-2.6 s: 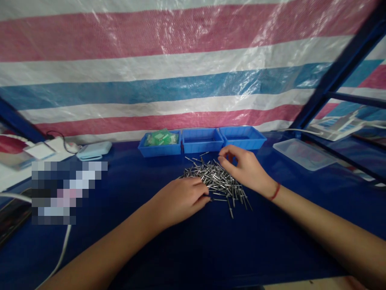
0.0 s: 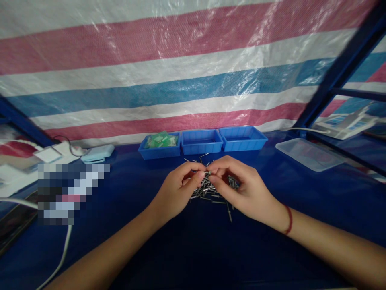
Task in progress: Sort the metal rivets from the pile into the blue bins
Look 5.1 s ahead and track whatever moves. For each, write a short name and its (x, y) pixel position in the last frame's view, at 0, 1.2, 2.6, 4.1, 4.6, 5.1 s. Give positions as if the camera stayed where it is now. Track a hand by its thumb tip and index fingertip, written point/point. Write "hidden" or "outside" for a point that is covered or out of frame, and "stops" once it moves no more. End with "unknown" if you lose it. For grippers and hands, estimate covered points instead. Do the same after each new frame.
silver metal rivet: hidden hidden (208, 174) (212, 133) hidden hidden
silver metal rivet: hidden hidden (209, 213) (209, 213) (207, 199) (205, 184)
left hand: (204, 174)/(207, 175) (210, 201)/(211, 202) (203, 178)/(205, 179) (212, 191)/(213, 185) (231, 240)/(228, 221) (216, 205)/(221, 203)
right hand: (213, 179)/(208, 175) (221, 146)/(216, 143) (210, 169)/(211, 177) (217, 137)/(213, 136) (222, 152)/(219, 148) (218, 165)/(213, 163)

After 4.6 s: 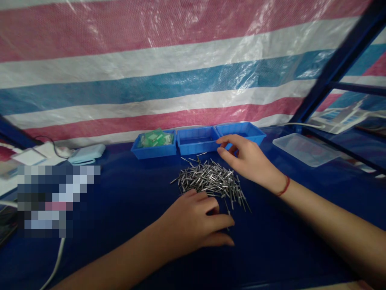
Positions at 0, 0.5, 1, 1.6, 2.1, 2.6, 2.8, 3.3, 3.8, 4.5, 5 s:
silver metal rivet: (206, 202) (204, 187) (201, 172) (204, 171) (208, 130) hidden hidden hidden hidden hidden hidden
silver metal rivet: hidden hidden hidden hidden hidden hidden hidden hidden hidden (202, 183) (207, 173)
left hand: (231, 242)/(228, 222) (216, 206)/(221, 204) (202, 177)/(200, 169) (200, 175)/(200, 174) (197, 171)/(194, 163) (186, 180)/(190, 183) (192, 195)/(190, 199) (196, 197)/(192, 200) (194, 194)/(191, 198) (199, 183)/(198, 189) (208, 178)/(209, 182)
right hand: (220, 151)/(217, 146) (217, 164)/(212, 162) (207, 177)/(203, 176) (210, 175)/(204, 174) (216, 137)/(213, 137) (220, 151)/(216, 147) (218, 157)/(212, 152) (214, 165)/(207, 159) (215, 171)/(207, 168) (206, 180)/(207, 188) (212, 176)/(210, 177)

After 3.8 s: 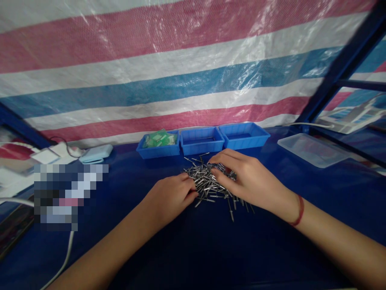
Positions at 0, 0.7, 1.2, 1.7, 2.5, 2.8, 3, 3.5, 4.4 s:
silver metal rivet: hidden (204, 181) (209, 172) (209, 176) (210, 125) hidden hidden hidden hidden
left hand: (196, 192)/(194, 197) (202, 181)/(200, 188) (210, 177)/(211, 181) (206, 180)/(208, 178) (193, 171)/(196, 163) (188, 185)/(193, 188) (191, 196)/(195, 197) (196, 191)/(195, 193) (207, 176)/(206, 175)
right hand: (217, 170)/(209, 167) (208, 179)/(209, 187) (213, 175)/(212, 176) (216, 178)/(216, 183) (215, 130)/(213, 132) (218, 147)/(215, 143) (222, 160)/(219, 157) (214, 181)/(210, 186) (210, 181)/(206, 187)

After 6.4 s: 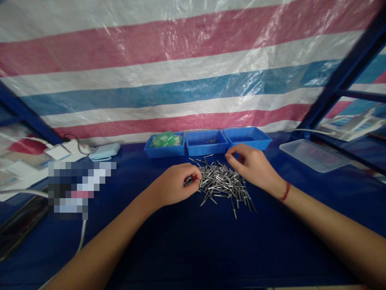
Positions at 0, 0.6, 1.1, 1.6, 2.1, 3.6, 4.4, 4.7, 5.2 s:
left hand: (197, 181)/(200, 183) (197, 189)/(196, 193) (198, 195)/(198, 197) (205, 175)/(201, 180) (212, 177)/(211, 179) (200, 179)/(199, 185) (205, 191)/(202, 194) (205, 190)/(202, 196) (205, 191)/(203, 192)
right hand: (228, 155)/(227, 157) (224, 166)/(220, 168) (222, 171)/(217, 171) (215, 176)/(213, 180) (215, 176)/(210, 173) (221, 153)/(218, 155) (221, 175)/(217, 180) (221, 176)/(218, 182) (221, 179)/(217, 185)

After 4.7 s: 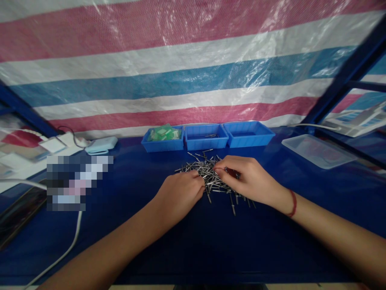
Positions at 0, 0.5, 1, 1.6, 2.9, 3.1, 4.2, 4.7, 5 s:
left hand: (203, 186)/(200, 191) (203, 186)/(201, 187) (201, 184)/(199, 184) (197, 182)/(195, 189) (199, 188)/(196, 193) (197, 182)/(195, 187) (209, 170)/(211, 169) (209, 169)/(210, 168) (208, 171)/(213, 173)
right hand: (219, 171)/(216, 177) (219, 174)/(215, 180) (218, 175)/(214, 181) (218, 176)/(215, 182) (208, 224)/(214, 222) (211, 207)/(216, 210) (213, 175)/(212, 182) (219, 172)/(216, 169) (218, 176)/(218, 177)

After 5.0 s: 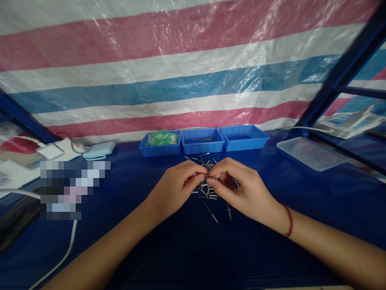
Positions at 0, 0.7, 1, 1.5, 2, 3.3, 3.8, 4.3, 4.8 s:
silver metal rivet: hidden hidden hidden hidden hidden (211, 170) (215, 180) hidden hidden
left hand: (203, 175)/(208, 178) (200, 198)/(201, 204) (197, 194)/(199, 195) (207, 193)/(202, 193) (206, 188)/(206, 191) (206, 174)/(206, 172) (208, 177)/(212, 181) (200, 179)/(204, 179) (210, 193)/(210, 196)
right hand: (212, 181)/(212, 182) (217, 131)/(219, 132) (222, 157)/(221, 155) (217, 172)/(212, 172) (217, 174)/(213, 176) (214, 173)/(214, 173) (219, 183)/(221, 189) (211, 136)/(213, 138) (218, 165)/(215, 163)

